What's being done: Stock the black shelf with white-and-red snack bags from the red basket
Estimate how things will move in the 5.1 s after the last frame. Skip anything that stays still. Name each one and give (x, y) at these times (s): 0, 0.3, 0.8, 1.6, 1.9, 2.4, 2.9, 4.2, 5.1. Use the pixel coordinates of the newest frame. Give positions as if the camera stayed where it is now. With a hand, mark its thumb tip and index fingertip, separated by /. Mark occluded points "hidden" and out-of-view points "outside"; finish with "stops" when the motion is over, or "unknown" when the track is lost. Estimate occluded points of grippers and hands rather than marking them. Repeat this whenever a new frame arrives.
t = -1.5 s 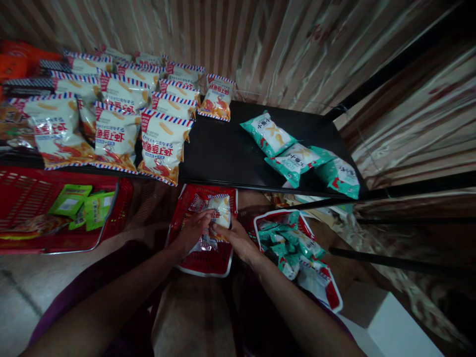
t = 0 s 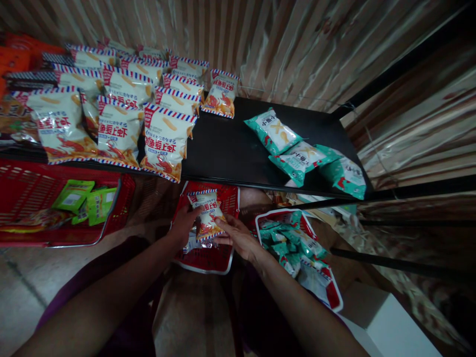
white-and-red snack bag: (207, 214) (207, 215) (209, 212) (215, 225) (223, 226) (245, 152) (232, 97) (222, 105) (218, 106)
left hand: (205, 208)/(202, 206) (205, 206)/(201, 206) (210, 209)/(203, 207) (214, 223)/(214, 214) (220, 226)/(218, 212) (230, 159)/(224, 140) (228, 118)/(220, 100) (226, 122)/(222, 107) (202, 236)/(204, 240)
right hand: (216, 220)/(215, 217) (213, 228)/(215, 220) (214, 224)/(215, 220) (219, 237)/(212, 228) (228, 242)/(221, 228) (246, 172)/(248, 160) unknown

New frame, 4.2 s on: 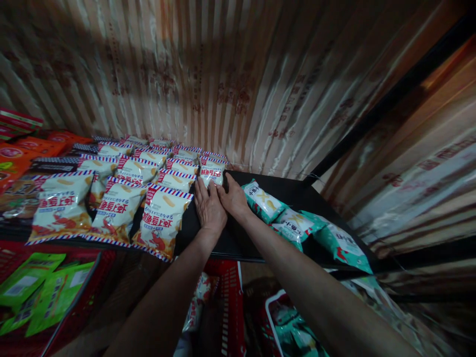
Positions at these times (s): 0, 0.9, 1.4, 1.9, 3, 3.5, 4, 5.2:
white-and-red snack bag: hidden outside (196, 344) (197, 337) (206, 347) (206, 329) (202, 326) (205, 310)
left hand: (216, 194)/(212, 181) (192, 349)/outside (181, 352)/(178, 341) (199, 318)/(196, 317) (193, 295)/(193, 299) (189, 289)/(189, 294) (193, 284)/(192, 290) (198, 283)/(195, 292)
right hand: (219, 186)/(223, 174) outside outside outside/(202, 309) (215, 338)/(206, 318) (213, 335)/(208, 300) (208, 348)/(205, 305) (215, 327)/(210, 307)

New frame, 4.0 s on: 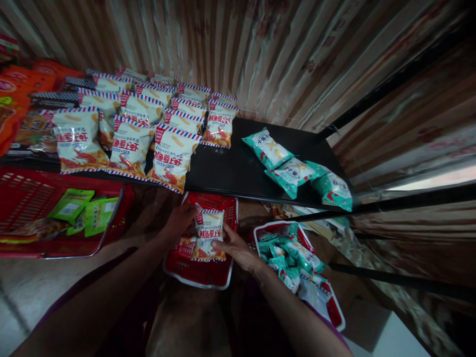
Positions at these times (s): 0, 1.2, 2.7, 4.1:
white-and-red snack bag: (209, 234) (211, 227) (209, 221) (207, 220)
right hand: (213, 244)/(211, 225) (219, 235)/(215, 226) (212, 238)/(214, 238) (216, 235)/(219, 232)

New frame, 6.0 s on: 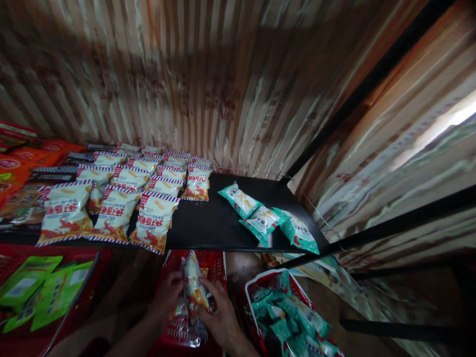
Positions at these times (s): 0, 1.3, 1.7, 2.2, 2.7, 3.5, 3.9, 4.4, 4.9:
white-and-red snack bag: (195, 284) (199, 313) (201, 311) (200, 308) (206, 306) (210, 313) (210, 315) (207, 311) (197, 294)
right hand: (198, 309)/(197, 280) (213, 315)/(201, 294) (207, 312)/(201, 289) (206, 308)/(199, 292) (212, 299)/(204, 288) (225, 279)/(222, 290) (223, 279)/(222, 290) (225, 279)/(221, 286) (210, 294)/(208, 288)

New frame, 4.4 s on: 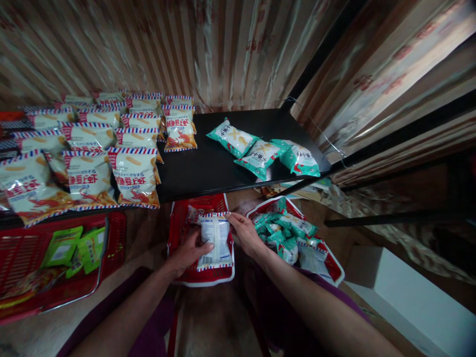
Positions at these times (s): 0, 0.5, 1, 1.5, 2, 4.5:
white-and-red snack bag: (214, 241) (204, 231) (202, 227) (201, 229) (200, 229) (198, 237)
left hand: (214, 246)/(212, 232) (205, 232)/(200, 226) (197, 223)/(199, 220) (193, 222)/(195, 223) (191, 222)/(191, 223) unknown
right hand: (226, 215)/(225, 221) (214, 229)/(213, 225) (213, 239)/(217, 237) (214, 239)/(215, 234) (209, 242)/(212, 241) (217, 235)/(216, 235)

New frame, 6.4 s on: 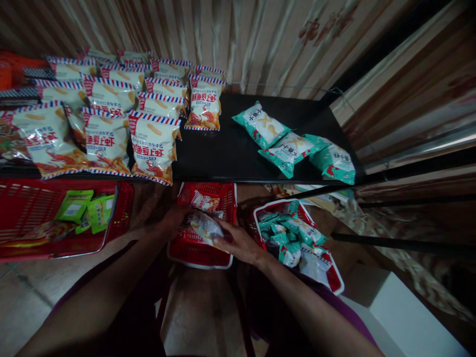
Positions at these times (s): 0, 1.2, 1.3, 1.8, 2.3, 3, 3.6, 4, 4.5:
white-and-red snack bag: (204, 227) (211, 225) (211, 225) (213, 223) (215, 223) (219, 216) (229, 180) (216, 121) (206, 107)
right hand: (215, 240)/(211, 216) (218, 238)/(212, 222) (217, 237)/(212, 221) (220, 231)/(216, 218) (218, 241)/(213, 219) (222, 229)/(217, 216) (226, 200)/(223, 189) (214, 136)/(217, 131) (205, 122)/(209, 120)

